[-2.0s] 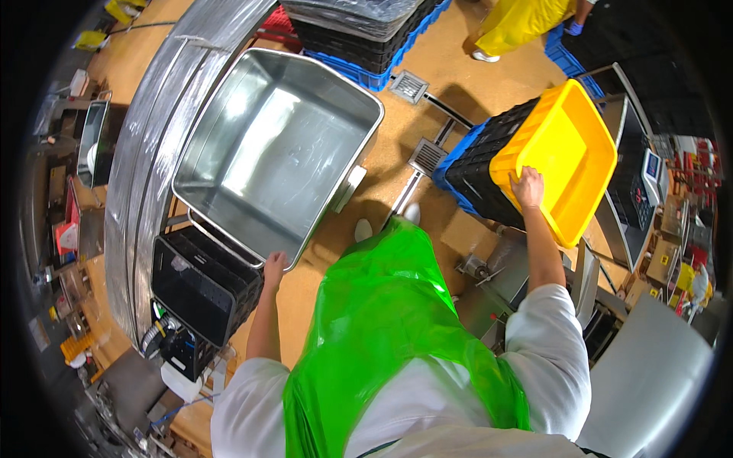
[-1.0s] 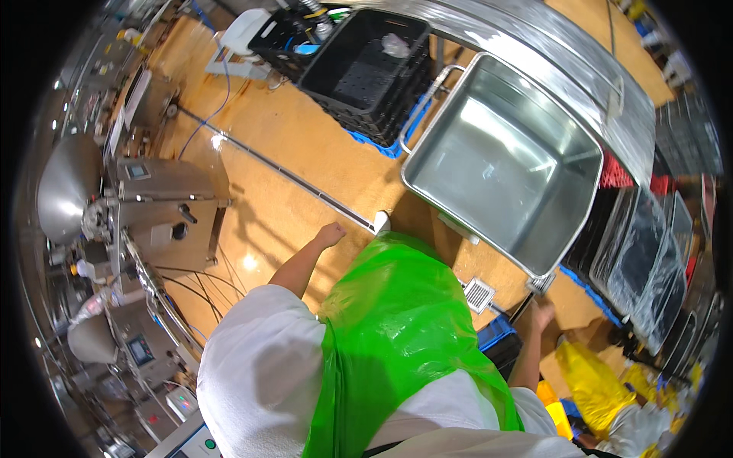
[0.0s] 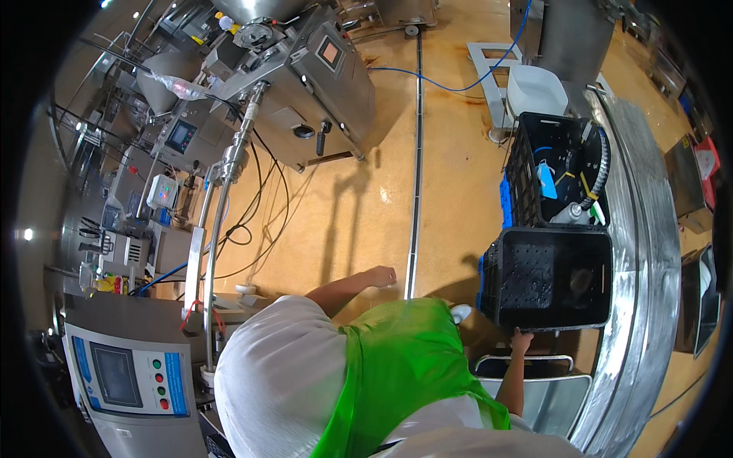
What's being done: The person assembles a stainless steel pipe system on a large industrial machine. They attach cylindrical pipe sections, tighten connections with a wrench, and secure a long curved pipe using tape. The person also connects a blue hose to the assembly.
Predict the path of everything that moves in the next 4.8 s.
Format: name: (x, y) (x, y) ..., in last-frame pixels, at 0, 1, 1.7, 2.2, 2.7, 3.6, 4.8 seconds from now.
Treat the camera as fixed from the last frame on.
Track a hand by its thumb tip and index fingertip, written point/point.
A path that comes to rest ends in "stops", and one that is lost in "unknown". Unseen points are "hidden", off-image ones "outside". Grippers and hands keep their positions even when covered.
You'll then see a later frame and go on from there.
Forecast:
blue hose: (452, 89) (452, 89) (452, 89) (452, 89) (452, 89) (464, 14) (347, 98)
left hand: (393, 285)/(389, 284) (369, 175)/(366, 178) (373, 135)/(372, 142) (373, 102)/(373, 106) (432, 43)/(433, 44) (422, 47)/(419, 52) (335, 83)/(348, 99)
right hand: (515, 330)/(524, 331) (562, 267)/(574, 271) (511, 57)/(512, 52) (477, 39)/(481, 38) (517, 15)/(529, 19) outside (319, 117)/(321, 125)

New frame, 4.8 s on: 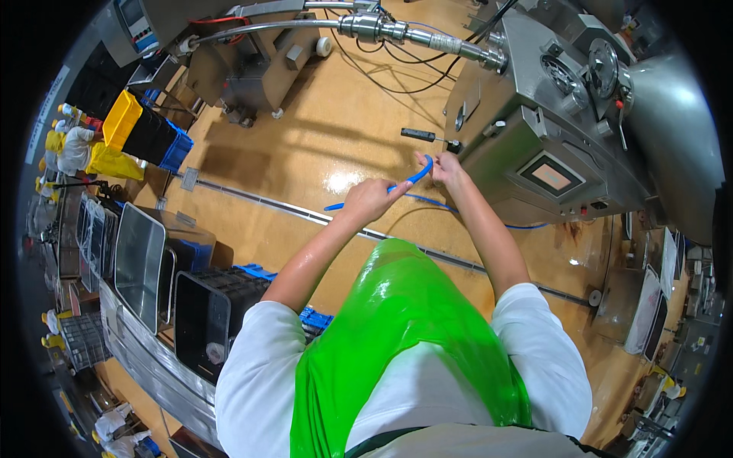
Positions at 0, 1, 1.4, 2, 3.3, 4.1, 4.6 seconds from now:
blue hose: (426, 199) (439, 162) (377, 148) (365, 134) (309, 95) (308, 97) (314, 104)
left hand: (410, 186)/(389, 199) (410, 108)/(395, 120) (382, 108)/(367, 118) (346, 84)/(333, 92) outside outside (359, 5)/(360, 9)
right hand: (430, 152)/(420, 154) (403, 122)/(404, 127) (404, 127)/(403, 131) (381, 104)/(378, 114) (360, 80)/(365, 83) (395, 59)/(401, 61) (381, 10)/(387, 6)

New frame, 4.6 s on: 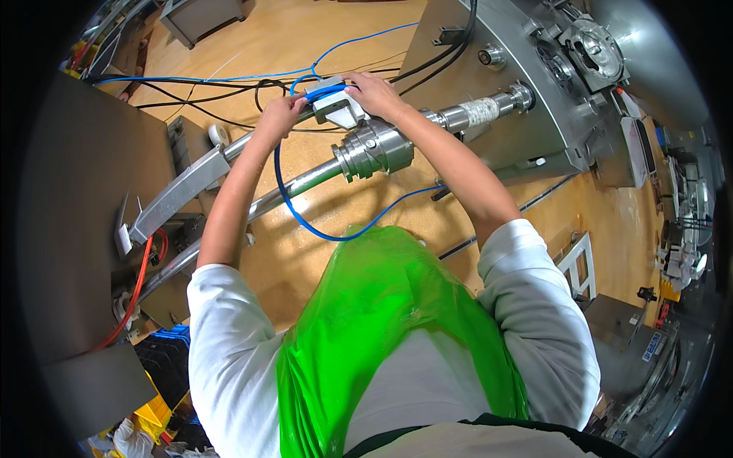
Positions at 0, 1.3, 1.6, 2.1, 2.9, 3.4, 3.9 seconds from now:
blue hose: (326, 237) (356, 216) stops
stainless steel tub cart: outside outside outside outside outside outside (311, 455)
left hand: (304, 99)/(302, 100) (344, 114)/(318, 89) (459, 191)/(460, 169) (480, 383)/(484, 384) (395, 443)/(393, 445) (361, 430)/(355, 435) (359, 425)/(359, 425)
right hand: (345, 89)/(344, 76) (460, 210)/(466, 202) (429, 312)/(431, 312) (362, 398)/(357, 396) (324, 411)/(314, 413) (325, 419)/(324, 418) (320, 419)/(319, 421)

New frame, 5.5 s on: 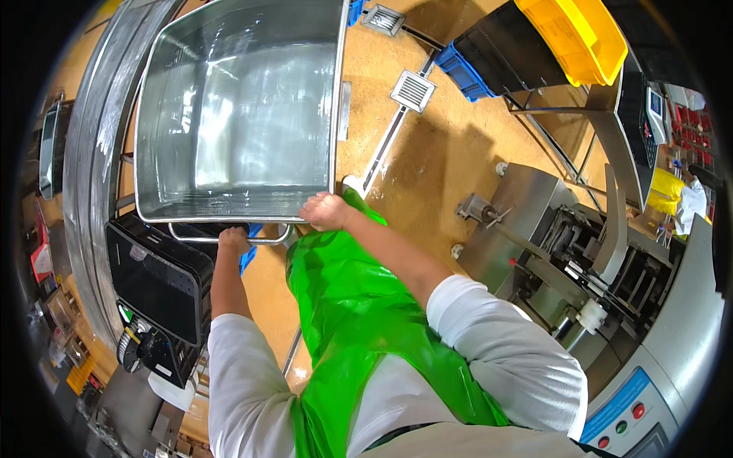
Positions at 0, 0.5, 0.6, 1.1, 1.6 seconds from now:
stainless steel tub cart: (243, 114) (257, 142) (255, 157) (250, 169) (259, 167)
left hand: (246, 242)/(240, 239) (323, 240)/(310, 240) (337, 238)/(322, 234) (315, 261)/(307, 256) (229, 293)/(235, 293)
right hand: (311, 221)/(309, 217) (377, 187)/(368, 181) (384, 176)/(373, 171) (427, 140)/(402, 133) (370, 184)/(358, 172)

